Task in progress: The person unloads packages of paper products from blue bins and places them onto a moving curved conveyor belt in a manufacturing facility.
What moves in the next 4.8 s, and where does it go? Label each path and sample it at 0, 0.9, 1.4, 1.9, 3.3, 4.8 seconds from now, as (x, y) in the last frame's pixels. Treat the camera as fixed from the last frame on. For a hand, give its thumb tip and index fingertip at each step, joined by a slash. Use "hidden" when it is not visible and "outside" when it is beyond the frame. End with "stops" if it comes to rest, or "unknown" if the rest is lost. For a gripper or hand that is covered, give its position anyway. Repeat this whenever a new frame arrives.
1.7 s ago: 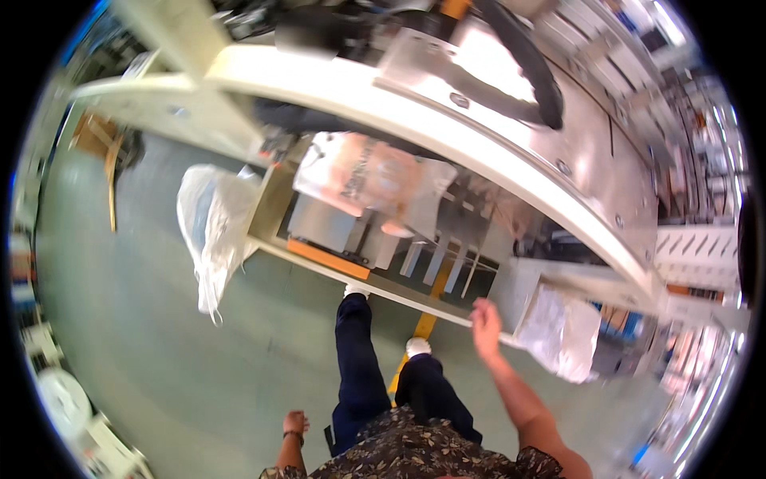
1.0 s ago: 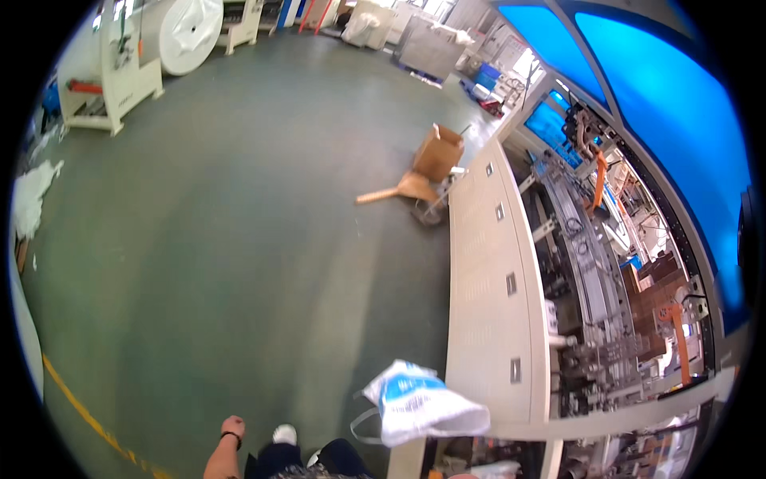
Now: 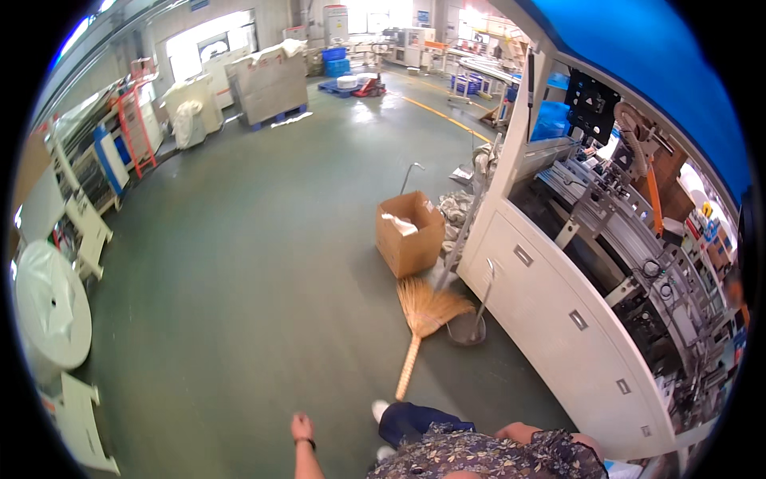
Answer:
left hand: (305, 415)/(305, 415) (308, 189)/(311, 190) (352, 164)/(350, 166) (409, 128)/(408, 129) (516, 129)/(513, 130) (569, 152)/(567, 154)
right hand: (495, 441)/(497, 441) (409, 238)/(411, 241) (408, 138)/(410, 140) (455, 163)/(455, 166) (566, 157)/(567, 160) (573, 146)/(572, 142)

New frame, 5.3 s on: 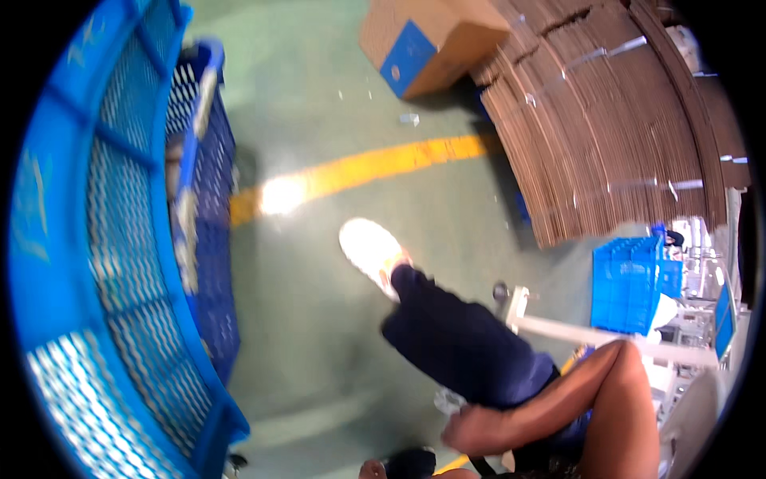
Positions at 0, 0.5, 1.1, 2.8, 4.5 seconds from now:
left hand: (379, 455)/(370, 450) (346, 362)/(337, 353) unknown
right hand: (457, 451)/(457, 444) (318, 294)/(317, 293) (408, 157)/(395, 164) (123, 56)/(86, 86) unknown

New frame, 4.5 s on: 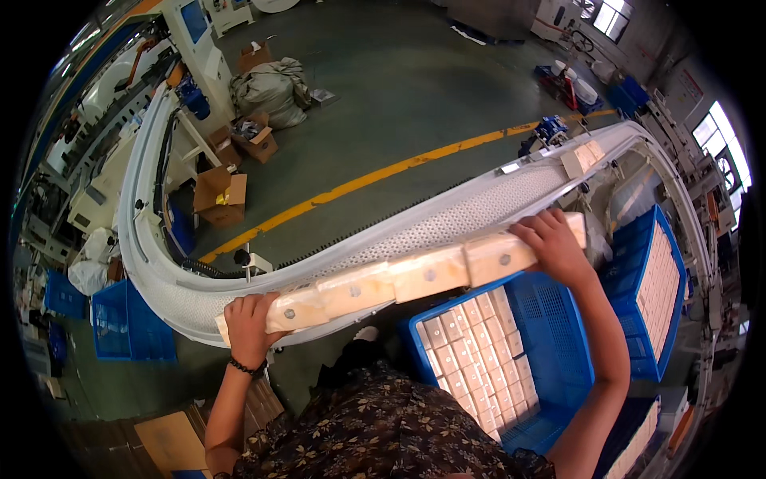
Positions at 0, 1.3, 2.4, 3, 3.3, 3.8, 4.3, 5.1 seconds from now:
row of cream tissue packs: (480, 378) (480, 378) (473, 382) (531, 359) (454, 248) (402, 256) hidden hidden
single cream tissue pack: hidden hidden hidden hidden (474, 338) (474, 338) (459, 337) (362, 263)
single cream tissue pack: hidden hidden hidden hidden (515, 366) (515, 366) (490, 379) (463, 221)
left hand: (288, 328)/(277, 293) (403, 338)/(413, 332) (440, 346)/(459, 340) (491, 365)/(520, 341) (347, 298)/(342, 256) (367, 293)/(358, 264) (459, 355)/(468, 327) (348, 283)/(355, 236)
right hand: (526, 263)/(514, 227) (402, 353)/(400, 344) (478, 439)/(492, 425) (581, 394)/(599, 382) (496, 259)/(484, 230) (523, 301)/(535, 286) (476, 382)/(502, 385) (466, 227)/(456, 205)

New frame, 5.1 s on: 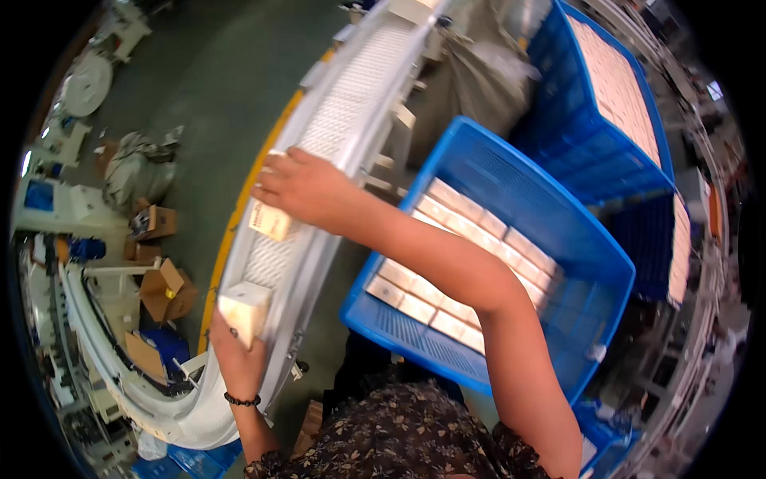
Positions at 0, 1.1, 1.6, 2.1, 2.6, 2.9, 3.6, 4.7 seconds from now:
row of cream tissue packs: (429, 298) (453, 316) (467, 307) (537, 309) (264, 313) (256, 330) hidden hidden
row of cream tissue packs: (429, 316) (429, 316) (429, 316) (429, 316) (429, 316) (429, 316) (447, 332) (506, 299)
left hand: (247, 341)/(213, 301) (397, 303)/(411, 278) (400, 292)/(418, 273) (430, 311)/(449, 291) (240, 415)/(206, 400) (244, 424)/(207, 402) (392, 306)/(409, 293) (428, 288)/(450, 269)
right hand: (291, 201)/(257, 192) (498, 357)/(503, 331) (513, 346)/(515, 328) (652, 327)/(661, 315) (371, 211)/(307, 207) (309, 231)/(261, 222) (511, 367)/(510, 348) (586, 346)/(590, 319)

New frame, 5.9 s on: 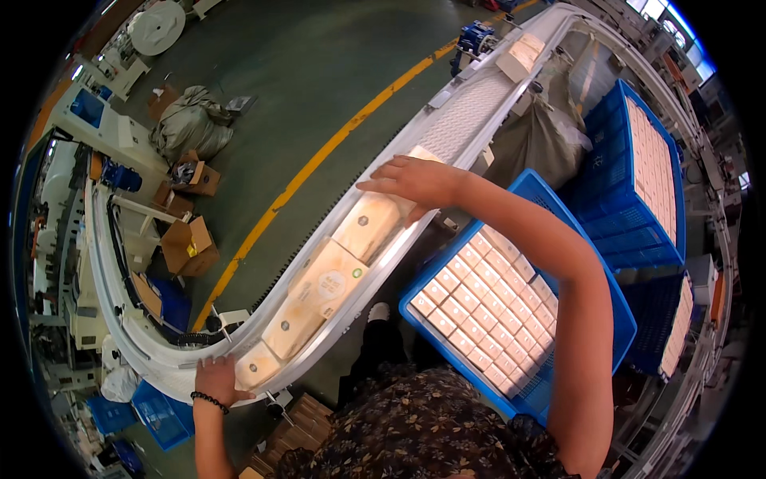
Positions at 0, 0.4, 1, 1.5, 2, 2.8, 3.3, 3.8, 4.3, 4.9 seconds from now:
row of cream tissue packs: (333, 275) (299, 290) hidden hidden hidden hidden hidden hidden hidden hidden
row of cream tissue packs: (521, 261) (521, 261) (521, 261) (522, 279) (519, 277) (559, 289) (428, 302) (306, 303) (314, 326) hidden
row of cream tissue packs: (510, 275) (510, 275) (510, 275) (510, 275) (510, 275) (510, 275) (510, 275) (510, 275) (510, 275) (517, 290)
left hand: (253, 388)/(234, 344) (287, 331)/(274, 303) (479, 261)/(491, 249) (466, 235)/(481, 224) (470, 247)/(483, 234) (505, 279)/(530, 261) (296, 386)/(273, 363) (255, 389)/(236, 357) (403, 336)/(407, 309) (470, 247)/(481, 239)
right hand: (407, 216)/(364, 186) (526, 314)/(525, 294) (535, 345)/(541, 338) (546, 327)/(557, 313) (545, 321)/(554, 308) (609, 353)/(622, 345) (577, 258)/(580, 237) (401, 200)/(369, 189) (536, 281)/(542, 260) (543, 339)/(552, 325)

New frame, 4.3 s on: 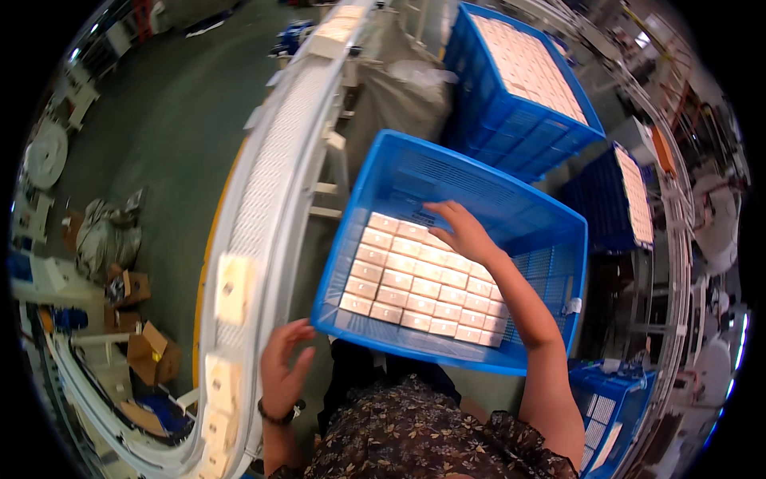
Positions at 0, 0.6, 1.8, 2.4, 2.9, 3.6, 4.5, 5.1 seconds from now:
row of cream tissue packs: (437, 238) (450, 248) (453, 235) (241, 333) (235, 340) hidden hidden hidden
row of cream tissue packs: (431, 255) (431, 255) (431, 255) (431, 255) (431, 255) (445, 263) (443, 257) (379, 254)
left hand: (308, 354)/(298, 328) (380, 232)/(388, 220) (379, 244)/(402, 225) (248, 450)/(212, 431) (211, 446)/(175, 420) (374, 255)/(385, 239) (378, 257)/(393, 239) (268, 361)/(246, 332)
right hand: (434, 237)/(429, 213) (502, 280)/(504, 264) (563, 259)/(571, 245) (323, 194)/(269, 194) (322, 213)/(287, 175) (499, 297)/(503, 281) (505, 289)/(507, 273) (555, 191)/(554, 165)

